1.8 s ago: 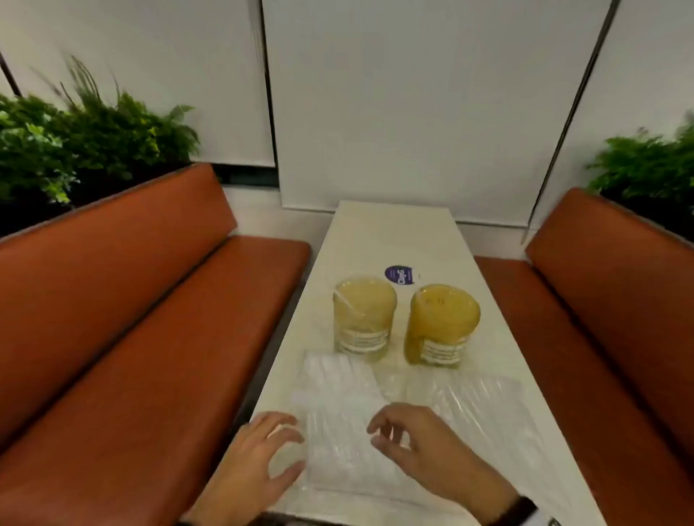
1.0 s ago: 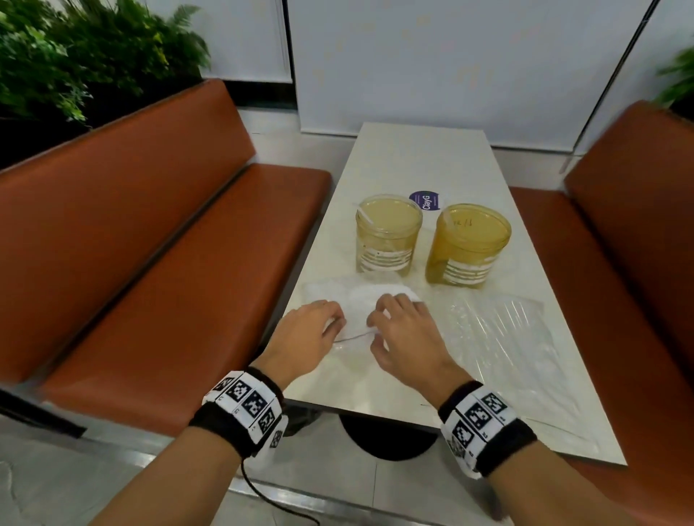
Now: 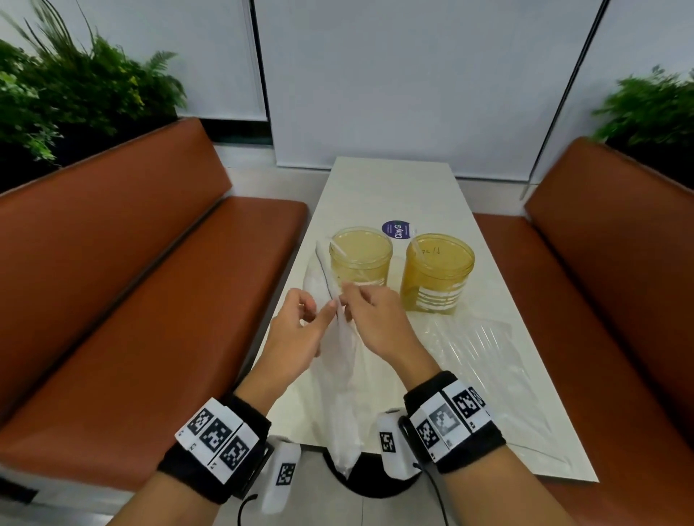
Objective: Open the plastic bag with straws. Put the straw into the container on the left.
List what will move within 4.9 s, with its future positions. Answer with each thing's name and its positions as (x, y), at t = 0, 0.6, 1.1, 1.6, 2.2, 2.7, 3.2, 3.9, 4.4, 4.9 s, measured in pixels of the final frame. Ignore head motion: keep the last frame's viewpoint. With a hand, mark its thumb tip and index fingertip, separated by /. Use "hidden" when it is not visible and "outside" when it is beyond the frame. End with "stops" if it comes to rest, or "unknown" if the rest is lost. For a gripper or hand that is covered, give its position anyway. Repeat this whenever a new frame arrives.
clear zip bag of straws: (338, 363) (337, 367) (330, 370) (332, 360) (338, 363) (334, 356) (333, 358) (320, 354) (321, 337) (313, 326)
bunch of clear wrapped straws: hidden hidden hidden hidden hidden hidden (290, 259) (289, 244) (296, 145) (337, 152)
left hand: (333, 298)/(317, 310) (333, 309)/(335, 327) (308, 310)/(300, 312) (292, 309)/(300, 285) (302, 304)/(316, 270) (342, 307)/(320, 266) (349, 286)/(333, 276) (342, 299)/(323, 282) (331, 291)/(309, 274) (313, 285)/(301, 267)
right hand: (345, 285)/(347, 316) (332, 290)/(337, 308) (354, 298)/(359, 304) (377, 289)/(395, 278) (322, 289)/(347, 271) (331, 284)/(335, 279) (303, 257)/(315, 232) (303, 232)/(313, 243) (353, 107)/(364, 121) (378, 129)/(383, 138)

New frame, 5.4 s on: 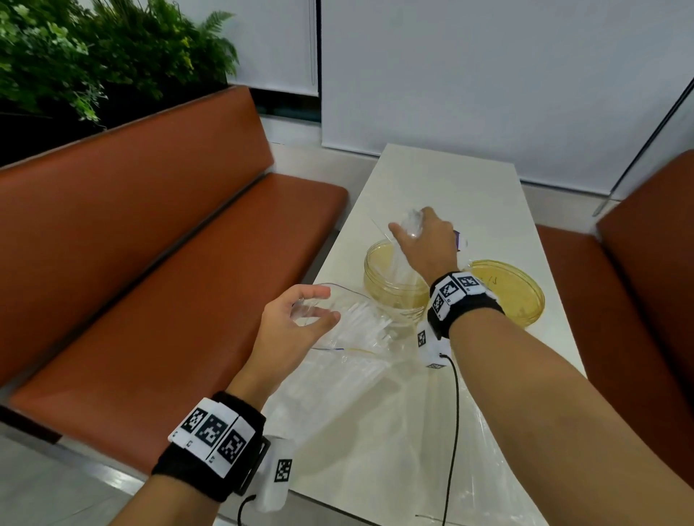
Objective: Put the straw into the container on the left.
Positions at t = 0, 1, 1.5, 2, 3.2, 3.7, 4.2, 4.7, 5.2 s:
clear zip bag of straws: (331, 369) (339, 372) (344, 373) (344, 374) (350, 371) (338, 378) (328, 373) (338, 372) (327, 355)
bunch of clear wrapped straws: (402, 255) (398, 291) (398, 291) (398, 291) (398, 291) (398, 291) (398, 291) (398, 291) hidden
bunch of clear wrapped straws: hidden hidden hidden hidden hidden hidden (366, 324) (353, 285) (429, 204)
left hand: (337, 313)/(330, 294) (344, 308)/(342, 292) (347, 307)/(348, 295) (345, 309)/(348, 297) (346, 327)/(362, 276) (351, 340)/(366, 285) (383, 342)/(369, 313) (366, 313)/(368, 308) (345, 320)/(349, 289)
right hand: (392, 224)/(417, 220) (444, 263)/(449, 268) (440, 288)/(436, 273) (459, 252)/(463, 244) (371, 286)/(378, 303) (360, 355)/(356, 333) (366, 324)/(364, 316) (335, 265)/(347, 279) (422, 166)/(434, 187)

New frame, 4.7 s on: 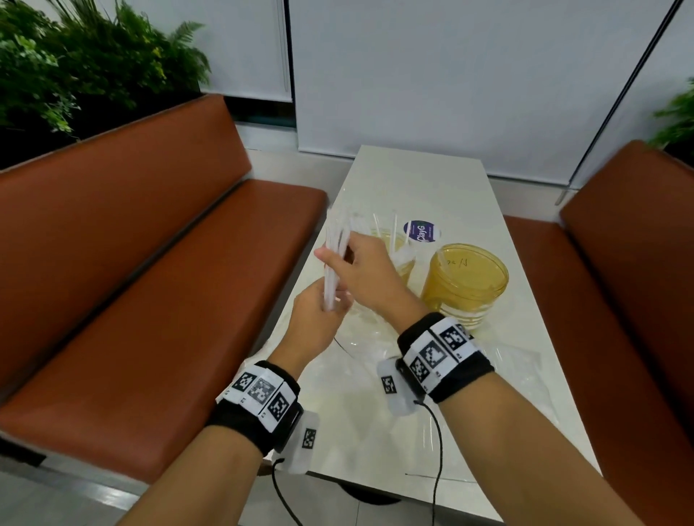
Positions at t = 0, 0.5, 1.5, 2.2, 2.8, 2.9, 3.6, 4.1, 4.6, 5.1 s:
clear zip bag of straws: (325, 349) (315, 335) (317, 335) (320, 334) (315, 334) (311, 331) (295, 338) (295, 333) (310, 323) (318, 313)
bunch of clear wrapped straws: (334, 266) (399, 191) hidden hidden hidden hidden hidden hidden hidden hidden
bunch of clear wrapped straws: hidden hidden hidden hidden hidden hidden (333, 267) (378, 177) (384, 235) hidden
left hand: (348, 294)/(350, 289) (329, 302)/(332, 274) (326, 302)/(337, 256) (317, 306)/(332, 262) (342, 310)/(341, 268) (365, 322)/(347, 275) (341, 277)/(342, 286) (344, 295)/(339, 287) (327, 290)/(333, 270) (326, 289)/(338, 261)
right hand: (317, 249)/(329, 261) (390, 157)/(403, 176) (349, 323)/(347, 313) (350, 337)/(360, 319) (354, 320)/(359, 316) (354, 312)/(360, 311) (321, 226)/(328, 245) (391, 100)/(374, 145) (365, 212)/(386, 228) (384, 188)/(376, 189)

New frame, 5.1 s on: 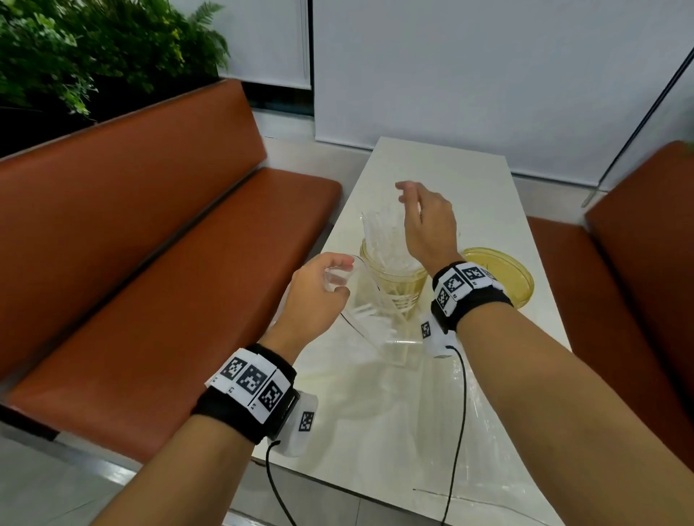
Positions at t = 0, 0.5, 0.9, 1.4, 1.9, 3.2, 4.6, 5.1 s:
clear zip bag of straws: (331, 317) (334, 322) (335, 328) (327, 337) (311, 341) (324, 334) (335, 309) (344, 316)
bunch of clear wrapped straws: hidden hidden hidden hidden (363, 293) (441, 110) (386, 248) hidden
left hand: (339, 291)/(354, 262) (345, 304)/(357, 256) (346, 314)/(364, 260) (363, 321)/(372, 272) (380, 301)/(362, 300) (367, 309)/(351, 276) (336, 274)/(345, 247) (340, 294)/(361, 246)
right hand: (406, 187)/(397, 187) (382, 244)/(399, 270) (364, 351)/(378, 324) (377, 342)/(380, 316) (352, 300)/(374, 263) (436, 27)/(432, 58) (376, 210)/(374, 208) (372, 274)/(383, 295)

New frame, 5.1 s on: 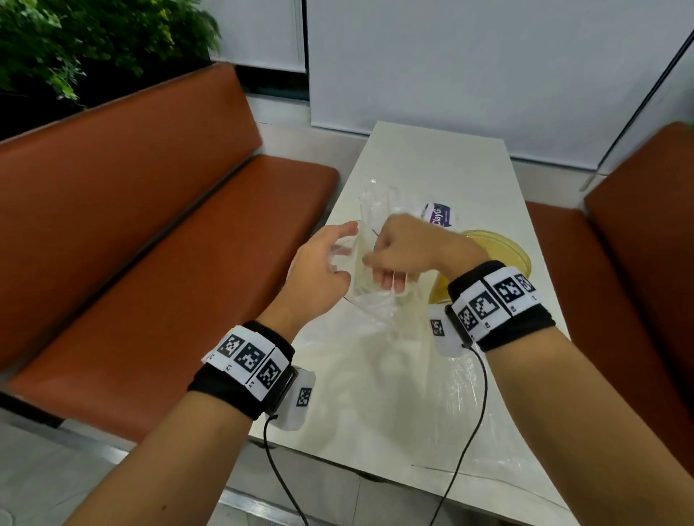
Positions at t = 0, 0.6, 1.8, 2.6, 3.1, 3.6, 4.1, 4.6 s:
clear zip bag of straws: (342, 298) (337, 317) (317, 314) (319, 306) (329, 299) (338, 300) (337, 311) (331, 324)
bunch of clear wrapped straws: hidden hidden (353, 244) (407, 173) (397, 212) hidden hidden hidden
left hand: (337, 276)/(358, 228) (334, 296)/(365, 248) (359, 262)/(354, 272) (343, 277)/(341, 245) (332, 273)/(339, 237) (339, 282)/(353, 231) (340, 299)/(364, 240) (373, 314)/(373, 259)
right hand: (368, 256)/(380, 277) (352, 331)/(364, 324) (322, 205)/(356, 180) (406, 109)/(401, 139) (388, 140)/(425, 108) (395, 170)/(403, 203) (358, 348)/(368, 323) (383, 318)/(373, 313)

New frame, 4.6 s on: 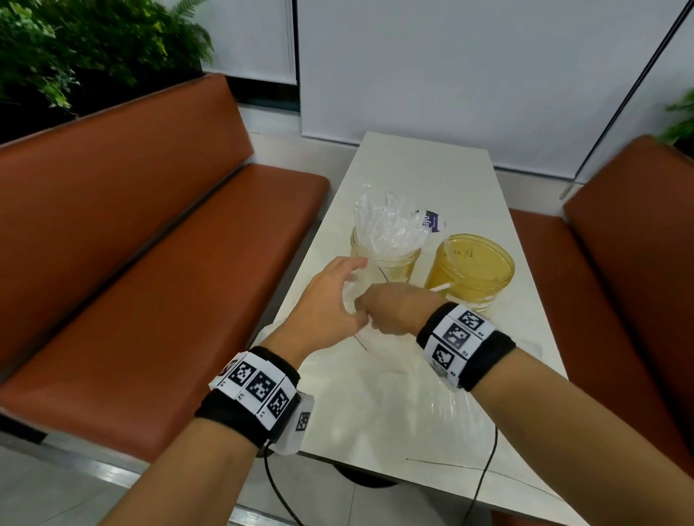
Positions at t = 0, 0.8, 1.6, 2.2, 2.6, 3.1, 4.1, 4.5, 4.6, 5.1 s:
clear zip bag of straws: (327, 323) (305, 323) (306, 325) (298, 313) (306, 303) (330, 302) (317, 323) (289, 319) (292, 321) (318, 313)
bunch of clear wrapped straws: hidden (360, 253) (355, 216) (394, 188) (389, 212) hidden hidden hidden hidden hidden
thin bunch of clear wrapped straws: hidden hidden hidden hidden hidden hidden hidden (362, 277) (357, 263) (384, 156)
left hand: (367, 312)/(367, 260) (372, 274)/(354, 289) (373, 285)/(355, 289) (345, 271)/(337, 264) (344, 262)/(340, 255) (329, 281)/(350, 244) (341, 315)/(360, 262) (360, 288)/(345, 305) (355, 279)/(345, 301) (351, 280)/(347, 263)
right hand: (377, 317)/(367, 313) (359, 160)/(353, 204) (335, 129)/(344, 168) (390, 115)/(393, 147) (374, 157)/(436, 128) (381, 174)/(380, 187) (347, 335)/(359, 330) (378, 246)/(381, 240) (363, 211)/(376, 188) (397, 100)/(390, 126)

